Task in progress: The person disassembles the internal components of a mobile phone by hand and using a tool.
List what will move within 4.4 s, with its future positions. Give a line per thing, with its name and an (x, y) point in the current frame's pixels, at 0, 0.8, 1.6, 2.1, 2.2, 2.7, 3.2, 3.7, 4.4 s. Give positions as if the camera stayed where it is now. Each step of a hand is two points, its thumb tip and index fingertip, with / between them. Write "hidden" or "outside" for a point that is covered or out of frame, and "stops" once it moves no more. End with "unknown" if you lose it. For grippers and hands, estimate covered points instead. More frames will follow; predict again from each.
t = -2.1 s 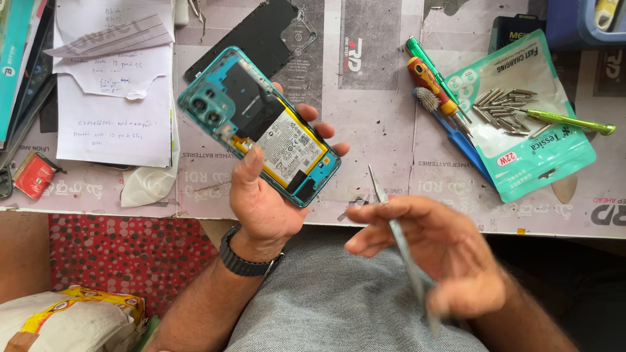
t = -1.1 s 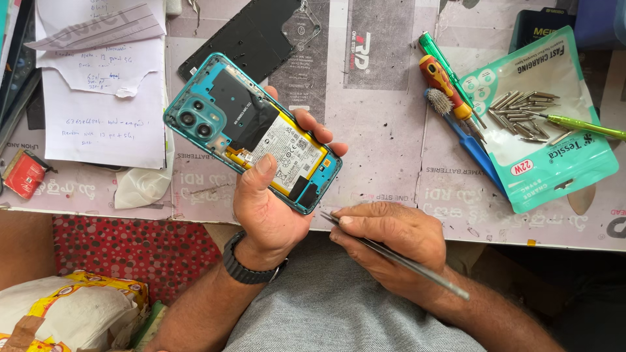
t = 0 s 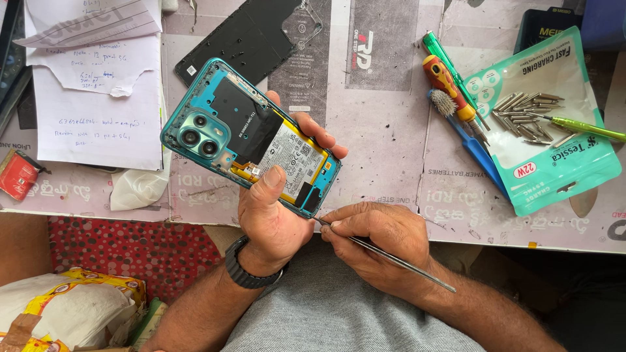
teal phone with open back: (250, 138) (251, 141) (252, 143) (251, 139) (248, 140) (251, 140) (265, 150) (310, 176) (324, 129)
metal tweezers: (385, 254) (389, 241) (390, 237) (386, 236) (394, 230) (404, 218) (443, 247) (508, 251) (519, 237)
left hand: (275, 170)/(274, 96) (269, 170)/(274, 104) (273, 173)/(277, 107) (272, 171)/(276, 104) (273, 172)/(274, 104) (273, 174)/(275, 105) (282, 176)/(291, 107) (311, 186)/(314, 160) (321, 130)/(315, 66)
right hand: (327, 236)/(342, 227) (331, 233)/(348, 221) (333, 225)/(346, 219) (331, 224)/(346, 219) (330, 220)/(346, 217) (338, 213)/(350, 209) (376, 212)/(402, 208) (445, 210)/(481, 204) (457, 212)/(476, 200)

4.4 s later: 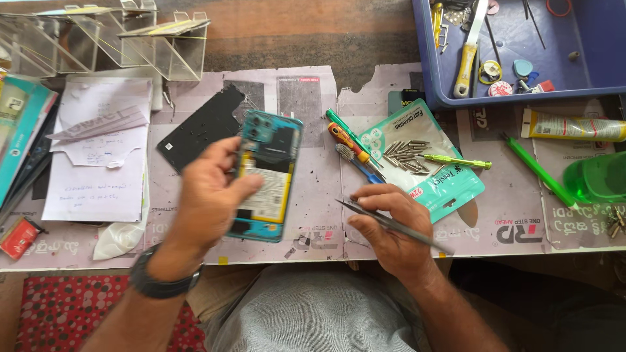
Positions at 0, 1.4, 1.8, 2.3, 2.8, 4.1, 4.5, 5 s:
teal phone with open back: (264, 176) (20, 194) outside (16, 210) (147, 193) (299, 194) (299, 194) (304, 189)
metal tweezers: (395, 226) hidden (204, 208) (187, 350) (342, 248) (354, 206) (362, 184) (371, 161)
left hand: (261, 175)/(256, 140) (11, 199)/outside outside (14, 217)/outside (145, 195)/(133, 151) (301, 232)/(293, 228) (252, 257)/(235, 252) (301, 251)/(298, 212)
right hand: (355, 217)/(364, 207) (232, 293)/(205, 267) (213, 229)/(205, 209) (216, 331)/(186, 316) (314, 270)/(323, 278) (370, 192)/(337, 205) (350, 209)/(344, 212) (360, 166)/(372, 148)

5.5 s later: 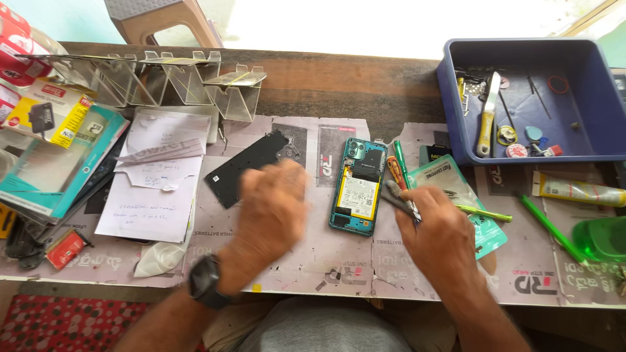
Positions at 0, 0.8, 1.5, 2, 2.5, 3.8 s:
metal tweezers: (402, 205) (366, 256) (371, 246) (362, 251) stops
black phone cover plate: (243, 166) (249, 166) (259, 165) (249, 165) (244, 162) (249, 157)
left hand: (308, 206)/(307, 177) (247, 201)/(231, 156) (247, 198)/(238, 174) (242, 199)/(226, 157) (240, 196)/(221, 159) (229, 177)/(229, 172)
right hand: (397, 210)/(406, 197) (347, 252)/(354, 234) (369, 252)/(370, 233) (361, 255)/(362, 239) stops

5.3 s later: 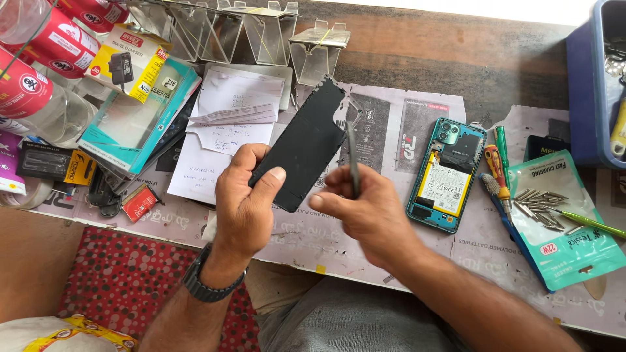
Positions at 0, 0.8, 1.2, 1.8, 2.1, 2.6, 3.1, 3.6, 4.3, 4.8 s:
metal tweezers: (353, 166) (371, 132) (363, 191) (366, 174) (346, 161) (355, 173) (358, 190) (370, 192) (387, 230) (386, 265)
black phone cover plate: (301, 147) (284, 150) (276, 134) (277, 135) (274, 132) (275, 132) (277, 138) (276, 136) (284, 144) (275, 162)
left hand: (276, 170)/(278, 163) (263, 171)/(264, 167) (257, 165)/(254, 159) (255, 164)/(254, 155) (253, 165)/(252, 153) (253, 166)/(251, 153) (255, 170)/(254, 156) (253, 170)/(252, 156) (254, 173)/(258, 162) (239, 196)/(251, 180)
right hand: (315, 198)/(328, 184) (354, 158)/(357, 157) (377, 194)/(366, 167) (385, 181)/(372, 155) (361, 169)/(340, 143) (368, 181)/(347, 151) (370, 197)/(353, 156) (380, 201)/(366, 165) (372, 226)/(376, 216) (396, 275)/(399, 260)

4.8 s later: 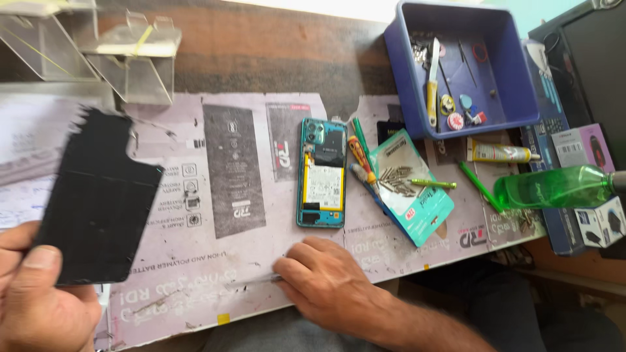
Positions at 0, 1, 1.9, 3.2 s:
metal tweezers: (269, 280) (237, 166) (238, 171) (248, 179)
black phone cover plate: (98, 198) (164, 195) (170, 184) (178, 243)
left hand: (46, 264)/(63, 233) (55, 258)/(122, 247) (126, 250)/(124, 261) (150, 270)/(139, 296)
right hand: (281, 285)/(280, 270) (212, 190)/(216, 198) (209, 196)/(204, 200) (229, 207)/(227, 215)

